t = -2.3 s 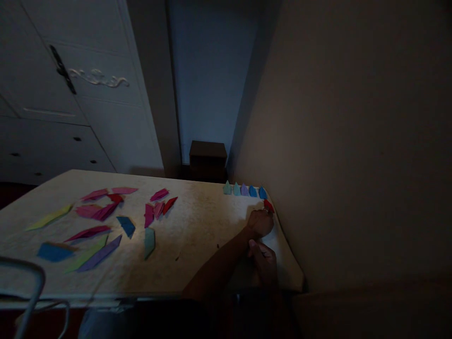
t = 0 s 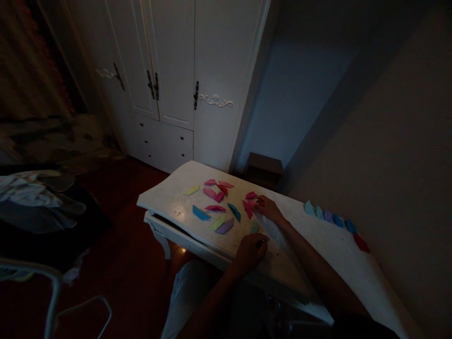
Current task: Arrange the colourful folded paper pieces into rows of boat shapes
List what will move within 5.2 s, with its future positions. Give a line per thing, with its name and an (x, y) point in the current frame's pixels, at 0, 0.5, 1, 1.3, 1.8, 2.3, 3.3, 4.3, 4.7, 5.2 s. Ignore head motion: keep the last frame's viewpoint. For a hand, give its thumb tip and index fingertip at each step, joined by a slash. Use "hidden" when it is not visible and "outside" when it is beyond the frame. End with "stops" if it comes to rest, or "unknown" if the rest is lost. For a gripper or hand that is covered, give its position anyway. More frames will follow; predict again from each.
light pink paper boat: (253, 204) (251, 205) (254, 207) (257, 205) (277, 211) (333, 232) (344, 234) stops
left hand: (265, 243)/(270, 241) (264, 241)/(269, 240) (265, 241)/(269, 240) (265, 241)/(269, 239) (265, 241)/(269, 239) (267, 240)/(269, 239) (268, 242)/(269, 239) (268, 242)/(270, 241) (258, 234)/(260, 233) (207, 196)/(209, 196)
right hand: (255, 205)/(252, 200) (252, 206)/(247, 200) (254, 207)/(249, 200) (255, 204)/(251, 199) (286, 214)/(284, 212) (342, 238)/(337, 236) (336, 234)/(338, 229) (307, 239)/(302, 249) (282, 247)/(281, 261) (283, 247)/(282, 260)

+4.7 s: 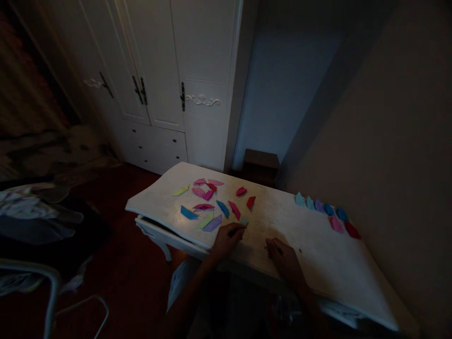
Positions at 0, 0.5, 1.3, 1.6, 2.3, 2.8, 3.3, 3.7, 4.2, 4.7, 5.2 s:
pink paper boat: (198, 192) (198, 192) (203, 190) (199, 196) (196, 194) (203, 187) (273, 216) (315, 221) (323, 219) stops
left hand: (243, 229)/(246, 228) (193, 195)/(196, 196) (201, 195)/(199, 194) (199, 199)/(197, 199) (196, 194)/(195, 198) (196, 189)/(199, 197) (272, 222)/(268, 224) (312, 225)/(311, 232) (325, 223)/(318, 231) (326, 226)/(320, 221) (326, 224)/(320, 211)
right hand: (267, 240)/(268, 254) (267, 240)/(268, 253) (267, 241)/(269, 255) (268, 241)/(268, 254) (268, 241)/(269, 254) (268, 241)/(268, 255) (301, 243)/(296, 256) (340, 259)/(332, 271) (331, 260)/(327, 274) (328, 261)/(327, 275) (333, 260)/(329, 274)

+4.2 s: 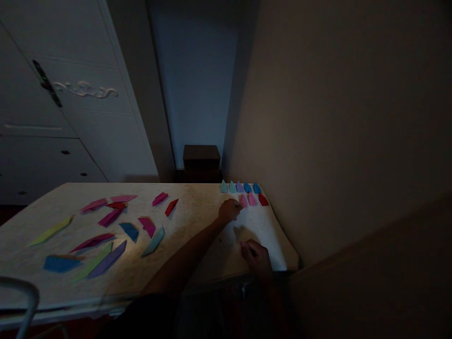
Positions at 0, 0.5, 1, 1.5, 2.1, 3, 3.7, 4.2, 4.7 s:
magenta paper boat: (160, 199) (160, 199) (160, 199) (160, 199) (160, 199) (155, 201) (212, 205) (231, 202) (234, 200)
left hand: (243, 205)/(240, 213) (245, 207)/(242, 203) (245, 205)/(241, 194) (227, 226)/(228, 215) (167, 259)/(175, 253) (158, 253)/(166, 250) (158, 254)/(165, 251) (164, 254)/(169, 249) (165, 254)/(170, 251)
right hand: (242, 242)/(243, 256) (241, 243)/(243, 256) (244, 241)/(245, 254) (247, 236)/(246, 249) (166, 217)/(170, 223) (150, 207)/(157, 199) (207, 210)/(213, 203) (229, 207)/(234, 200) (222, 209)/(229, 200)

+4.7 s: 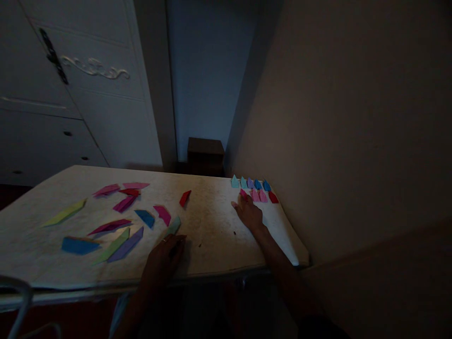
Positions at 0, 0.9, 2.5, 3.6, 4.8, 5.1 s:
rose pink paper boat: (107, 190) (107, 190) (107, 190) (107, 190) (107, 180) (131, 178)
left hand: (184, 242)/(187, 240) (229, 255)/(233, 246) (229, 261)/(226, 258) (63, 247)/(57, 261) (96, 185)/(104, 186) (121, 188)/(123, 185)
right hand: (234, 203)/(240, 195) (194, 230)/(192, 228) (190, 236)/(189, 235) (193, 240)/(190, 242) (193, 243)/(188, 242) (193, 246)/(188, 245)

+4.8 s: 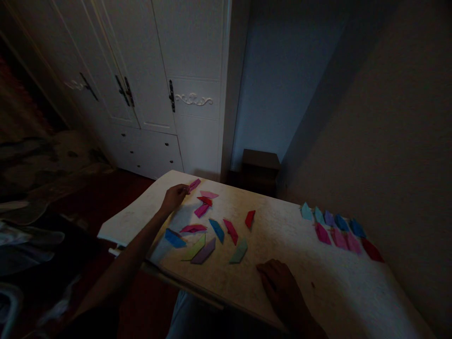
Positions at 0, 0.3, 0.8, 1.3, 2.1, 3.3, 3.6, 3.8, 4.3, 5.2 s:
rose pink paper boat: (194, 186) (212, 189) (246, 195) (285, 221) (306, 224) (310, 227) stops
left hand: (188, 189)/(191, 190) (206, 197)/(206, 194) (239, 203)/(239, 198) (278, 211)/(281, 211) (303, 216)/(305, 216) (302, 231)/(309, 227) (307, 214)/(306, 210) (309, 210)/(306, 210) (305, 209)/(308, 207) (265, 251)/(268, 249)

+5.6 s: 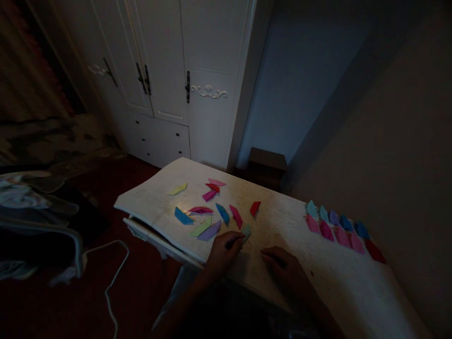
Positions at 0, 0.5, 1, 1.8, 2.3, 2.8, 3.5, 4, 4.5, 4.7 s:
fuchsia paper boat: (209, 195) (209, 195) (208, 198) (206, 202) (205, 200) (209, 197) (289, 209) (296, 215) stops
left hand: (242, 240)/(247, 239) (242, 243)/(249, 241) (243, 245)/(250, 241) (243, 247)/(249, 243) (243, 247)/(249, 243) (242, 246)/(248, 243) (243, 243)/(247, 241) (249, 245)/(249, 243) stops
right hand: (264, 254)/(259, 253) (223, 209)/(218, 204) unknown

